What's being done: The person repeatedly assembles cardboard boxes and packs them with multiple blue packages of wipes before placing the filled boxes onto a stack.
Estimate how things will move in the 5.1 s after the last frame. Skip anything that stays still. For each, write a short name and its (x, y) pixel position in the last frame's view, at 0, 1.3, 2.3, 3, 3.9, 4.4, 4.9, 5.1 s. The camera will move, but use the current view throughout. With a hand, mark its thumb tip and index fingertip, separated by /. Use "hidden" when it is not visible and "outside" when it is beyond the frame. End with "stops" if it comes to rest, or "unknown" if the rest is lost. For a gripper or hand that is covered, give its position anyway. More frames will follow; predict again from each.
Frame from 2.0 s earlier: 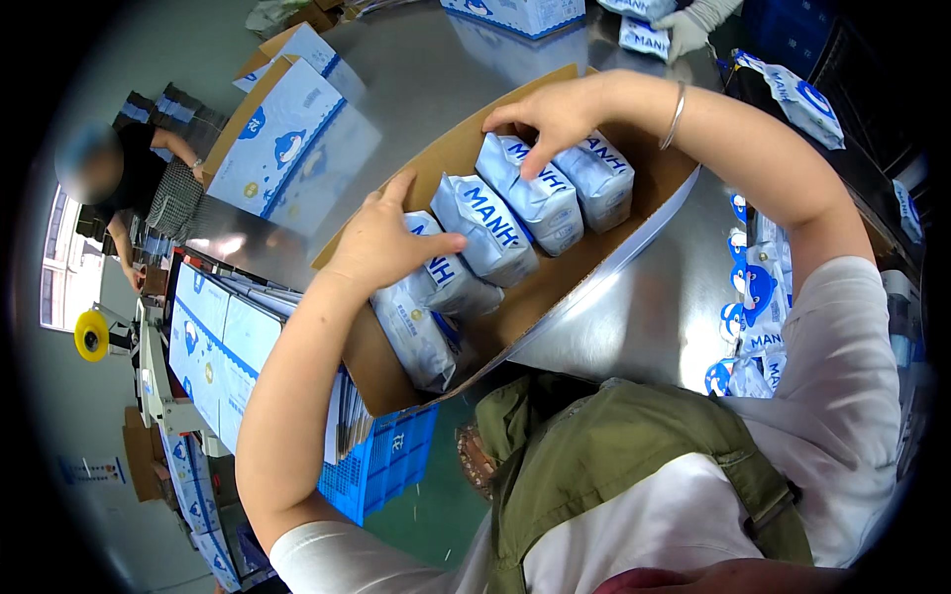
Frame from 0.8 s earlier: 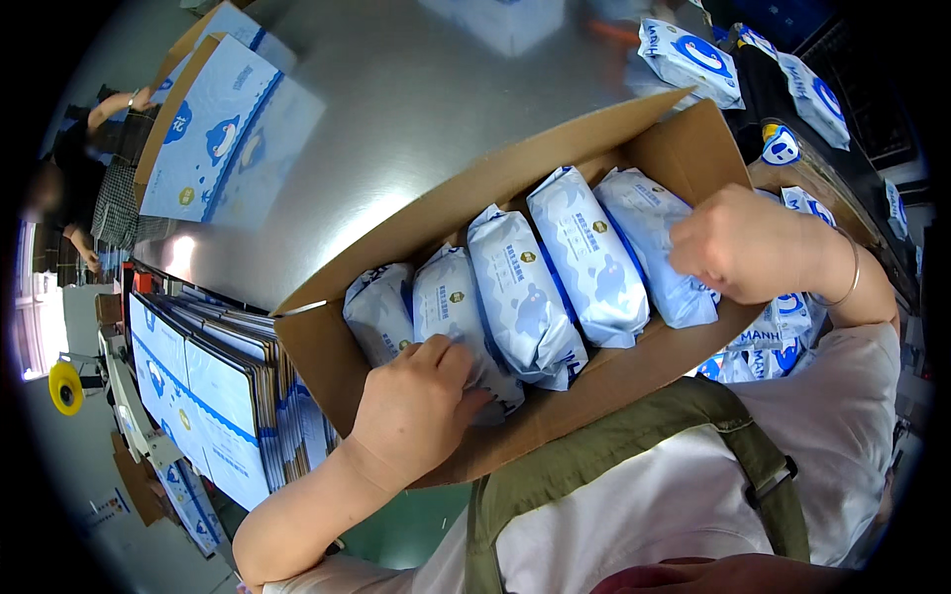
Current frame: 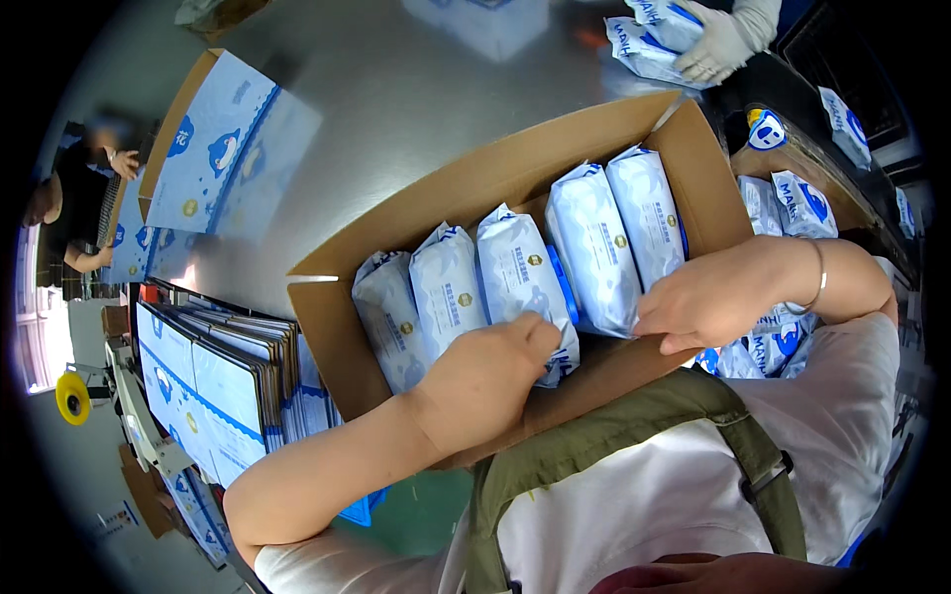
blue printed cardboard box: (520, 282) (257, 157) (194, 150) stops
blue printed cardboard box: (201, 389) (214, 401) (374, 182) (426, 155) (454, 206) (336, 182) (339, 172) (344, 154)
blue wipes pack: hidden hidden hidden (846, 101) (846, 101) (693, 6) (671, 88) (630, 190)
blue wipes pack: hidden hidden hidden (669, 60) (669, 60) (669, 60) (623, 159) (595, 266)
left hand: (530, 376)/(543, 352) (240, 469)/(244, 491) (388, 413)/(367, 403) (302, 169)/(227, 177) (308, 275)/(284, 273) (258, 285)/(245, 288) (262, 265)/(247, 271) (265, 237)/(245, 248)
right hand: (671, 350)/(646, 329) (302, 161)/(336, 130) outside/(514, 45) (504, 167)/(487, 87) (564, 249)/(554, 244) (702, 35)/outside (636, 124)/(611, 63) (612, 219)/(590, 152)

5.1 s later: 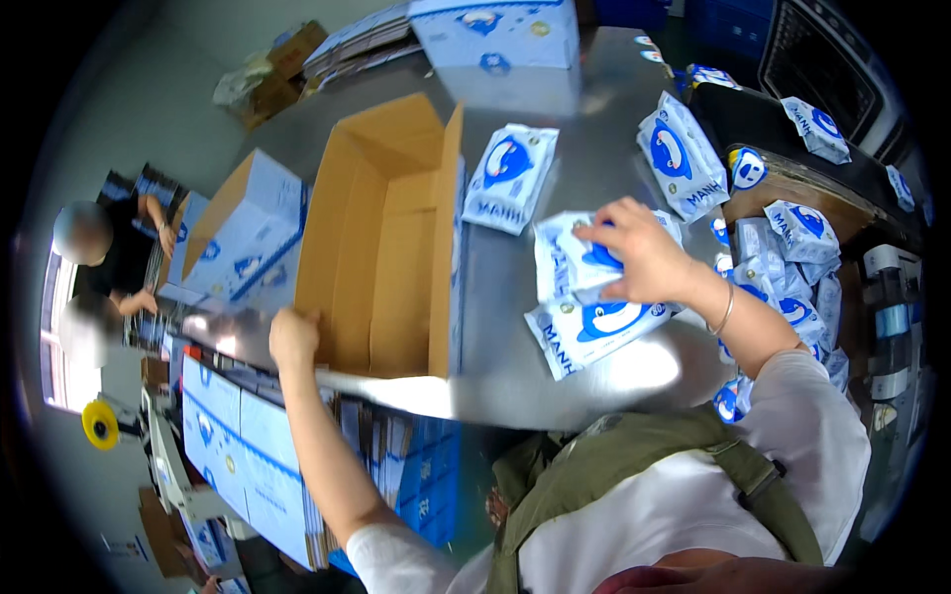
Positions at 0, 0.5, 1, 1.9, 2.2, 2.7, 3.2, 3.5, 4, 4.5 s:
blue printed cardboard box: (383, 245) (415, 233) (406, 232) (420, 236) (420, 235) (430, 231) (417, 240) (396, 238) (394, 247) (394, 247)
blue wipes pack: (594, 252) (347, 349) (384, 348) (374, 347) (378, 341) (409, 341) (381, 349) (361, 345) (369, 345) (369, 345)
blue wipes pack: (597, 327) (562, 395) (562, 395) (562, 395) (562, 395) (562, 395) (562, 395) (562, 395) (585, 360) (529, 336)
blue wipes pack: (684, 156) (684, 156) (684, 156) (684, 156) (684, 156) (684, 156) (684, 156) (684, 156) (615, 185) (634, 253)
left hand: (315, 312)/(296, 320) (311, 297)/(304, 302) (314, 295)/(306, 296) (313, 305)/(311, 306) (318, 305)/(317, 302) (318, 288)/(314, 292) (305, 296)/(302, 299) (289, 294)/(284, 301) (582, 416)/(535, 350) (549, 389)/(503, 329)
right hand: (610, 284)/(582, 229) (359, 288)/(352, 274) (359, 353)/(402, 306) (351, 324)/(383, 327) (343, 325)/(367, 330) (370, 331)/(342, 320) (371, 355)/(360, 328) (389, 354)/(341, 320) (624, 225)/(629, 169) (675, 294)/(653, 247)

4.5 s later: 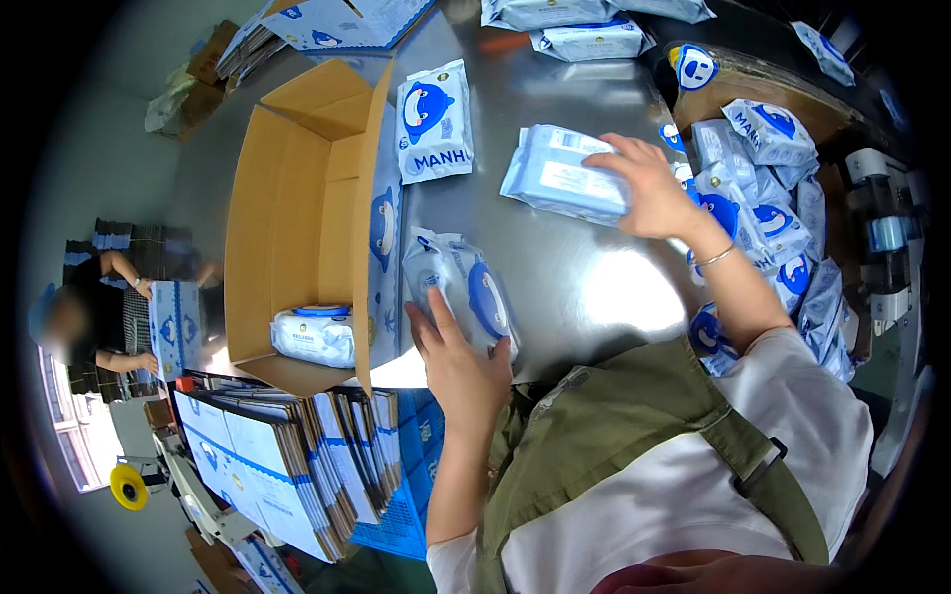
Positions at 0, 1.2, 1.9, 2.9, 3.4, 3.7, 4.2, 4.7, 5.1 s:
blue wipes pack: (461, 294) (491, 408) (487, 373) (477, 355) (485, 350) (482, 341) (486, 354) (487, 355) (486, 346)
blue wipes pack: (572, 175) (502, 333) (495, 288) (495, 288) (495, 288) (495, 288) (495, 288) (495, 288) (522, 272)
blue wipes pack: (434, 122) (434, 122) (444, 137) (489, 217) (512, 219) (512, 219) (512, 219) (512, 219) (553, 198)
blue wipes pack: hidden hidden (544, 10) (544, 10) (542, 44) (463, 157) (500, 167) (544, 131) (581, 129)
left hand: (500, 343)/(431, 291) (428, 367)/(464, 347) (468, 375)/(391, 361) (447, 353)/(458, 345) (493, 357)/(488, 346) (488, 338)/(487, 326) (491, 368)/(488, 353) (491, 372)/(487, 352) (507, 353)/(485, 330)
right hand: (626, 214)/(590, 167) (513, 344)/(442, 315) (428, 120)/(414, 96) (532, 199)/(473, 180) (560, 56)/(537, 22) (482, 153)/(462, 129) (533, 189)/(499, 155) (561, 116)/(544, 109) (621, 111)/(594, 110)

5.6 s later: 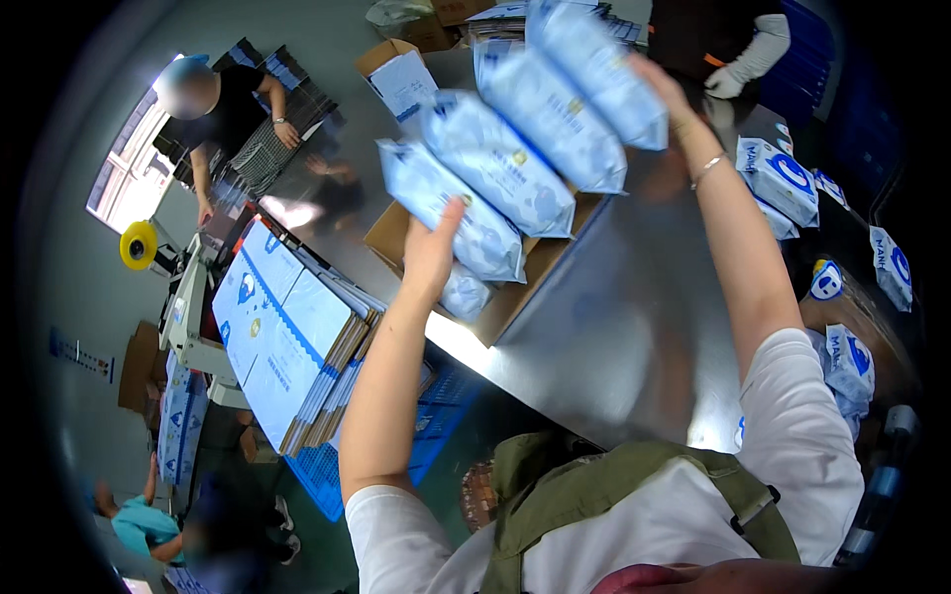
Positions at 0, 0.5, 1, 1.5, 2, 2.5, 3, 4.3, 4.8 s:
blue printed cardboard box: (498, 267) (542, 230) (475, 214) (341, 139) stops
blue printed cardboard box: (282, 327) (282, 327) (291, 322) (274, 299) (545, 234) (610, 243) (618, 248) (540, 260) (506, 245)
blue wipes pack: (450, 211) (490, 247) (490, 247) hidden hidden hidden hidden hidden hidden
blue wipes pack: (498, 163) (538, 237) (538, 237) hidden hidden hidden hidden hidden hidden
blue wipes pack: (553, 119) (588, 234) (588, 234) hidden hidden hidden hidden hidden hidden
blue wipes pack: (597, 71) (635, 230) (635, 230) hidden hidden hidden hidden hidden hidden
left hand: (470, 217)/(454, 227) (460, 324)/(486, 299) (279, 371)/(256, 387) (229, 360)/(233, 372) (527, 423)/(523, 397) (449, 328)/(469, 240) (431, 261)/(392, 251) (402, 257)/(390, 255) (394, 251)/(381, 248)
right hand: (638, 70)/(615, 69) (699, 328)/(696, 289) (515, 315)/(548, 245) (551, 317)/(548, 287) (712, 159)/(719, 179) (644, 269)/(652, 259) (662, 313)/(671, 227) (609, 328)/(596, 303) (696, 271)/(705, 235)

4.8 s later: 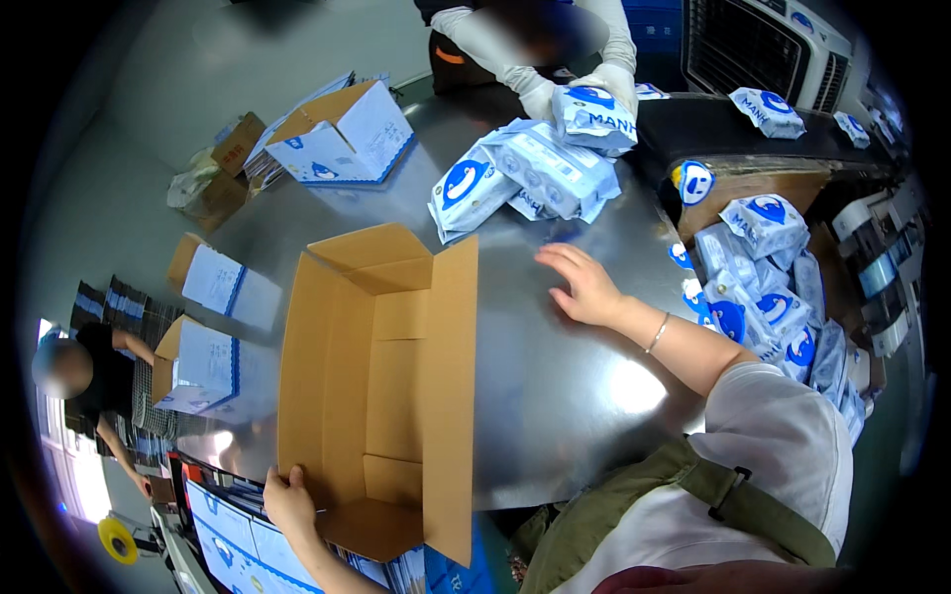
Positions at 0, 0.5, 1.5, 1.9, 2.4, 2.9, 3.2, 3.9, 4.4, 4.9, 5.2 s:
blue printed cardboard box: (379, 394) (374, 391) (393, 377) (429, 357) (363, 385) (335, 388) stops
blue wipes pack: (557, 171) (567, 195) (603, 344) (349, 441) (333, 489) stops
blue wipes pack: hidden hidden hidden hidden (788, 166) (788, 166) (657, 108) (596, 229) (573, 306) (534, 401) (528, 401)
blue wipes pack: hidden hidden hidden hidden (581, 157) (581, 157) (581, 157) (606, 290) (599, 341) (561, 463) (566, 464)
blue wipes pack: hidden hidden hidden hidden hidden (821, 118) (821, 118) (821, 118) (821, 118) (611, 146) (576, 165)
left hand: (295, 470)/(285, 473) (292, 466)/(281, 467) (292, 451)/(282, 454) (297, 449)/(299, 452) (272, 463)/(261, 460) (562, 416)/(523, 387) (564, 416)/(522, 391) (560, 417)/(521, 389) (569, 411)/(533, 353) (519, 484)/(508, 408) (527, 488)/(509, 409)
right hand: (555, 290)/(539, 255) (555, 218)/(556, 155) (633, 360)/(611, 268) (400, 490)/(351, 436) (550, 417)/(527, 382) (646, 282)/(636, 237) (677, 131)/(640, 83) (615, 300)/(577, 239) (600, 344)/(541, 289) (615, 175)/(571, 134) (586, 180)/(563, 132)

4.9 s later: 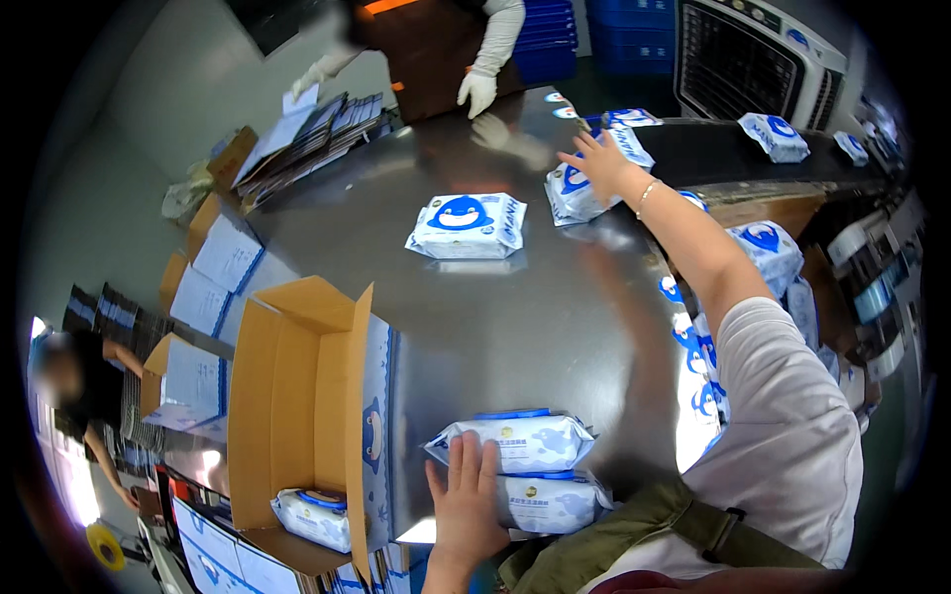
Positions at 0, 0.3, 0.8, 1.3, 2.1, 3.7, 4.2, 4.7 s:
blue wipes pack: (513, 443) (508, 441) (510, 442) (514, 423) (340, 373) hidden hidden hidden
blue wipes pack: (542, 500) (547, 502) (550, 500) (529, 488) (287, 510) hidden hidden hidden
blue wipes pack: (467, 226) (467, 226) (454, 248) (572, 255) (397, 175) hidden hidden hidden
blue wipes pack: (597, 175) (562, 195) (490, 299) (572, 309) (404, 253) hidden hidden hidden
left hand: (500, 520)/(488, 447) (508, 524)/(488, 448) (502, 517)/(492, 443) (487, 521)/(448, 499) (350, 550)/(266, 501) (258, 526)/(218, 507) (533, 472)/(485, 403) (544, 491)/(491, 411)
right hand: (601, 205)/(557, 164) (571, 212)/(548, 163) (491, 258)/(460, 225) (572, 302)/(545, 239) (511, 200)/(476, 127) (525, 431)/(512, 393) (513, 431)/(501, 393) (430, 440)/(417, 399)

